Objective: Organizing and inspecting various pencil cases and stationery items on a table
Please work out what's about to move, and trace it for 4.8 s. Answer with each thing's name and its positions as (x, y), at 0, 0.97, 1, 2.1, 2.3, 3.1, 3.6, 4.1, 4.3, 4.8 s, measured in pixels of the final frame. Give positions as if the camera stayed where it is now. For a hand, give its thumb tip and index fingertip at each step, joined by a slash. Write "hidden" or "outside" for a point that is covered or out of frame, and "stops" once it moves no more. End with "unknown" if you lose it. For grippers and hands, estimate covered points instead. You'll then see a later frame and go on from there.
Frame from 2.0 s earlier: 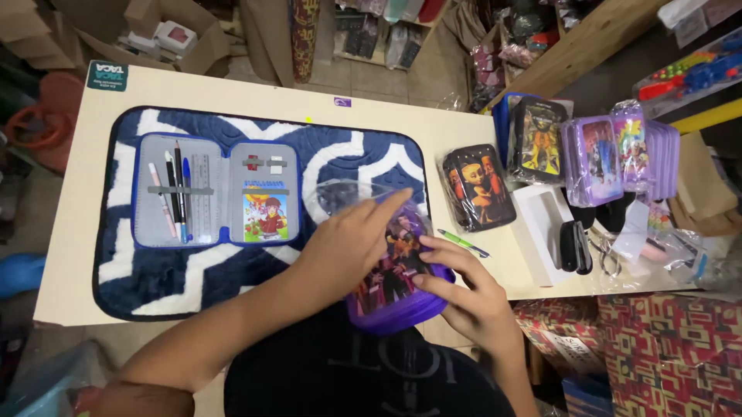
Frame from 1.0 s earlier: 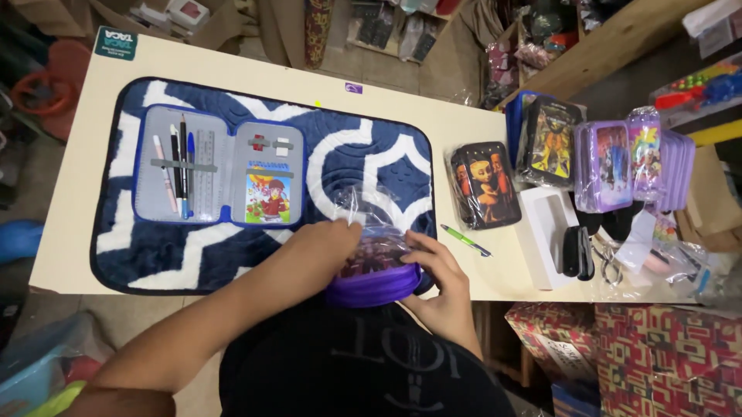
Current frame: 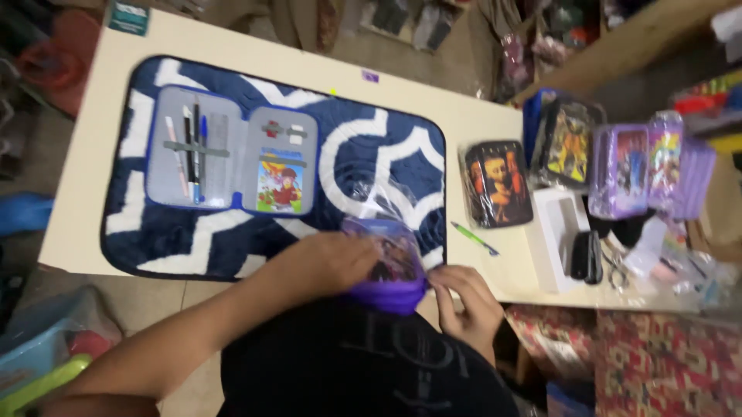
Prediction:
dark purple pencil case in clear plastic wrap: (384, 266) (397, 235) (398, 234) (404, 185) (403, 191) (399, 204) (389, 222) (355, 258) (331, 276) (170, 334)
left hand: (370, 262)/(379, 252) (407, 211)/(417, 200) (411, 208)/(420, 197) (382, 198)/(385, 198) (375, 210)/(382, 205) (377, 218)/(393, 155) (363, 231)/(380, 193) (281, 254)/(354, 266) (253, 313)/(313, 289) (165, 408)/(167, 338)
right hand: (438, 280)/(431, 279) (483, 232)/(484, 234) (486, 229)/(487, 231) (433, 196)/(442, 206) (446, 214)/(437, 214) (409, 230)/(445, 191) (393, 254)/(408, 212) (409, 309)/(386, 283) (372, 337)/(356, 342) (242, 307)/(219, 271)

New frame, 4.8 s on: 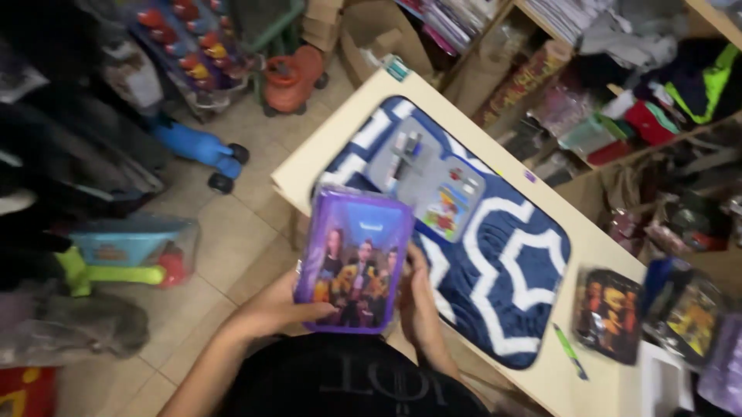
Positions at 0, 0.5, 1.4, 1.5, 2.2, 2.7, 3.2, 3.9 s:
dark purple pencil case in clear plastic wrap: (354, 262) (259, 192) (310, 55) (322, 42) outside outside outside (555, 33)
left hand: (332, 310)/(339, 266) (223, 225)/(236, 195) (293, 26)/(295, 21) (304, 6)/(311, 1) outside outside outside (544, 25)/(545, 29)
right hand: (420, 269)/(400, 240) (282, 206)/(293, 194) (335, 78)/(337, 78) (344, 71)/(346, 73) (350, 19)/(371, 34) outside outside (546, 26)/(561, 49)

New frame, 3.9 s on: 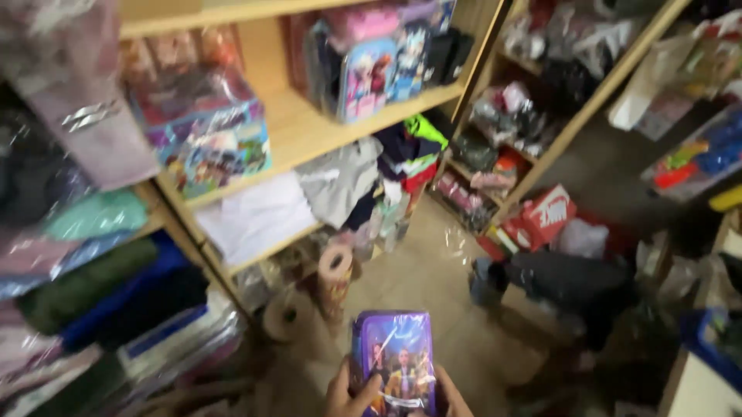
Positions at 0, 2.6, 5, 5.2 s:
dark purple pencil case in clear plastic wrap: (395, 365) (277, 68) (300, 65) hidden
left hand: (377, 377)/(370, 361) (291, 90)/(248, 82) (305, 347)/(299, 336) outside

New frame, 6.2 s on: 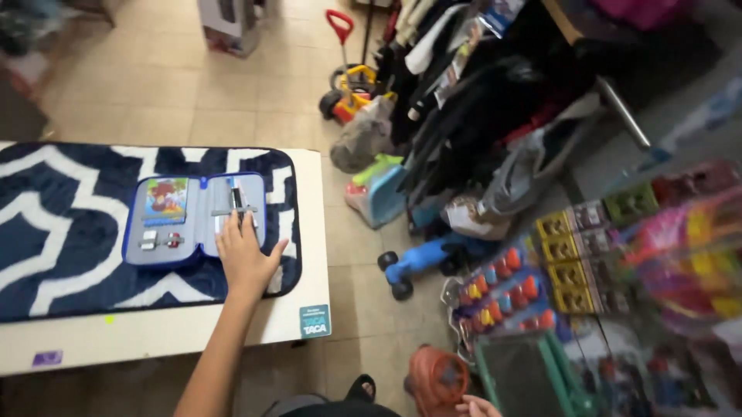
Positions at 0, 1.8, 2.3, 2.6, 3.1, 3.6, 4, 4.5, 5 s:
left hand: (284, 242)/(247, 214) (136, 275)/(121, 296) (129, 253)/(111, 282) (100, 265)/(108, 265) (92, 226)/(77, 264) (52, 198)/(46, 219) (58, 199)/(64, 216) outside/(5, 220) (14, 139)/(35, 172)

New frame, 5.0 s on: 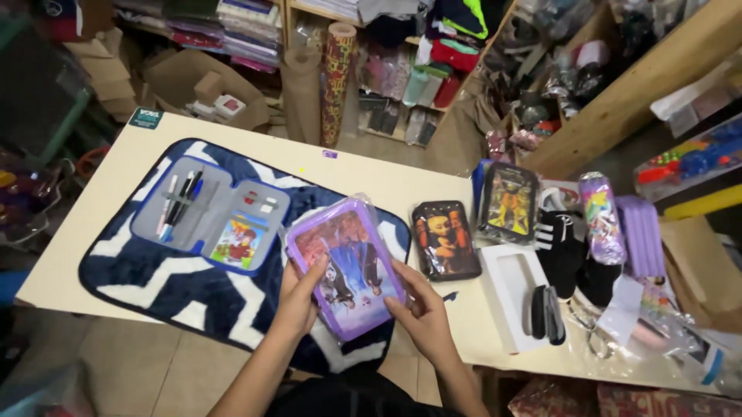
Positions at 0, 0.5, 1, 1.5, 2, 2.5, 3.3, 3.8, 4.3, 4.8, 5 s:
lilac Frozen pencil case in clear plastic wrap: (345, 269) (305, 266) (338, 307) (339, 310) (336, 312) (360, 308) (332, 259) (331, 256) (329, 260) (329, 258) (334, 255)
left hand: (324, 258)/(316, 239) (288, 250)/(286, 231) (320, 332)/(329, 284) (322, 334)/(339, 305) (290, 277)/(290, 263) (329, 300)/(326, 301) (340, 326)/(335, 291) (318, 300)/(331, 283) (317, 302)/(329, 289) (336, 298)/(346, 292) (346, 292)/(353, 289)
right hand: (387, 299)/(393, 264) (330, 334)/(330, 312) (353, 330)/(399, 287) (361, 329)/(376, 303) (359, 344)/(375, 313) (382, 333)/(407, 295) (375, 307)/(364, 282) (342, 304)/(345, 291) (343, 322)/(356, 312) (351, 316)/(351, 310) (361, 310)/(358, 304)

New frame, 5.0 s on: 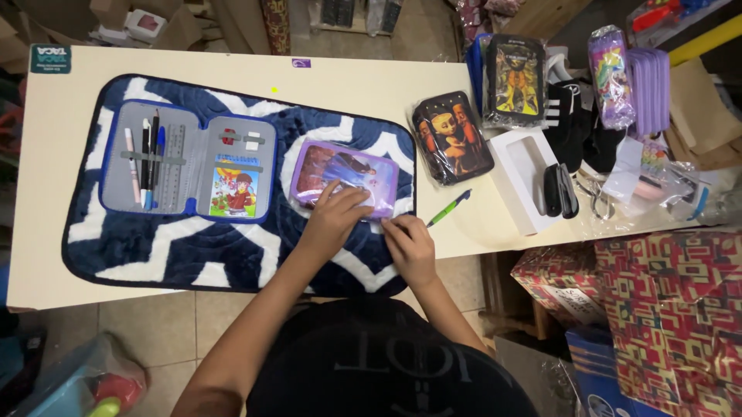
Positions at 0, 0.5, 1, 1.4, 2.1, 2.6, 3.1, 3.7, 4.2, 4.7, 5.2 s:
lilac Frozen pencil case in clear plastic wrap: (345, 178) (348, 179) (347, 179) (348, 180) (353, 188) (357, 191) (358, 192) (355, 193) (356, 187) (358, 192) (396, 204)
left hand: (366, 213)/(373, 208) (372, 211)/(375, 207) (373, 209)/(375, 206) (372, 213)/(377, 208) (370, 227)/(381, 221) (376, 218)/(379, 209) (375, 207)/(381, 173) (371, 213)/(381, 183) (337, 175)/(343, 158) (310, 169)/(312, 167) (353, 163)/(354, 156)
right hand: (386, 228)/(383, 222) (395, 222)/(395, 221) (381, 222)/(379, 218) (385, 222)/(386, 222) (390, 223)/(392, 219) (410, 210)/(425, 193) (424, 199)/(424, 199) (409, 185)/(412, 186) (433, 217)/(427, 211) (403, 220)/(400, 210) (418, 235)/(427, 212)

